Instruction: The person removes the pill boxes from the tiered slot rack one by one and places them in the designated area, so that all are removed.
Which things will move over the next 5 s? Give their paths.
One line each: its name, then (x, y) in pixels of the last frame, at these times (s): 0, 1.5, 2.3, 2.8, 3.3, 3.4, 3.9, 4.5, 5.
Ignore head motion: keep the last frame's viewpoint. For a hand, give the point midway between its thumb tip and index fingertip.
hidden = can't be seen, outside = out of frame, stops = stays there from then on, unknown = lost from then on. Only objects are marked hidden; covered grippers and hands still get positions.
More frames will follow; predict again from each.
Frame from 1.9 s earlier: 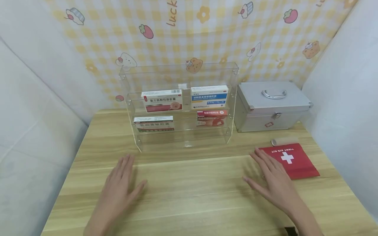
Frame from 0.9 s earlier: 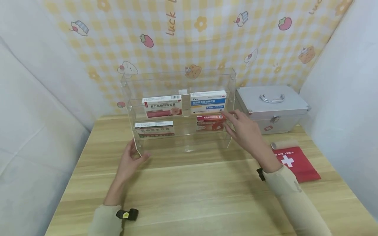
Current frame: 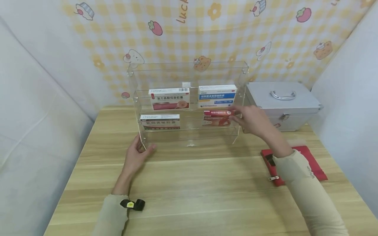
red pill box: (217, 118) (217, 115) (220, 109) (223, 106) (225, 110) (225, 112) (225, 123) (224, 141) (223, 150)
right hand: (227, 114) (231, 110) (236, 103) (239, 100) (242, 103) (243, 104) (240, 115) (235, 130) (234, 140)

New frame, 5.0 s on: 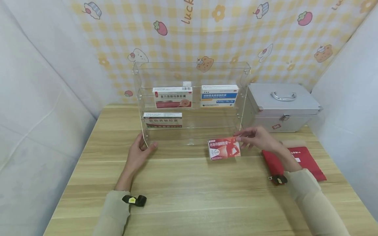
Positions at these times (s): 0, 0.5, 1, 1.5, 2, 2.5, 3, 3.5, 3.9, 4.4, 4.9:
right hand: (235, 139) (234, 144) (233, 145) (232, 145) (231, 146) (232, 146) (235, 143) (218, 135) (202, 122) (186, 115) (178, 116)

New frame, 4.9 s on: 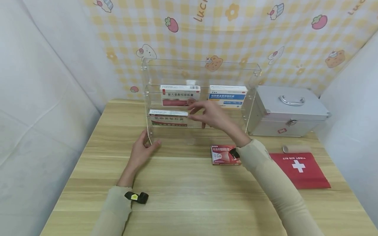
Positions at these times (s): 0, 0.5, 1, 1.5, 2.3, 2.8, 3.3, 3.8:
white, green and magenta pill box: (169, 119) (169, 118) (169, 118) (172, 114) (178, 107) (178, 108) (178, 119) (180, 139)
right hand: (185, 115) (181, 115) (182, 114) (186, 110) (195, 102) (196, 101) (199, 111) (198, 131)

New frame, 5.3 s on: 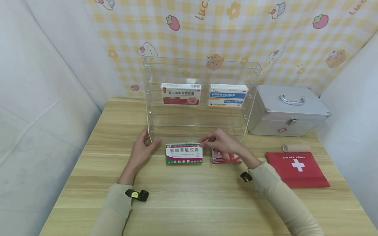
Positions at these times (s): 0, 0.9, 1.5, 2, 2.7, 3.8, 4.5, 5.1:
right hand: (199, 145) (193, 145) (193, 146) (193, 146) (215, 133) (241, 91) stops

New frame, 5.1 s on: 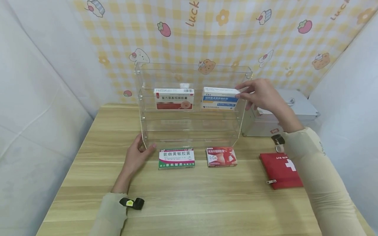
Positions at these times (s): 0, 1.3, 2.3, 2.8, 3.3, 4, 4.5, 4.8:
white and blue pill box: (220, 98) (229, 84) (232, 88) (230, 101) (226, 122) (225, 140) (225, 153) (224, 158)
right hand: (235, 93) (247, 76) (251, 78) (248, 91) (243, 112) (239, 131) (237, 143) (236, 149)

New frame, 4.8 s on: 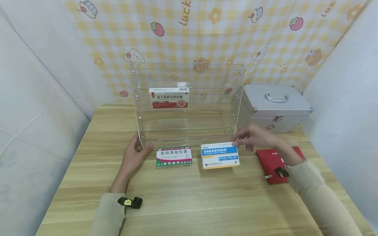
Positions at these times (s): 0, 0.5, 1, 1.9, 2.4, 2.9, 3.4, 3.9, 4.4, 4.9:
white and blue pill box: (220, 155) (221, 167) (223, 177) stops
right hand: (232, 146) (232, 156) (233, 166) (233, 168) (232, 169) (232, 169) (235, 165) (228, 141) (205, 112) (190, 88)

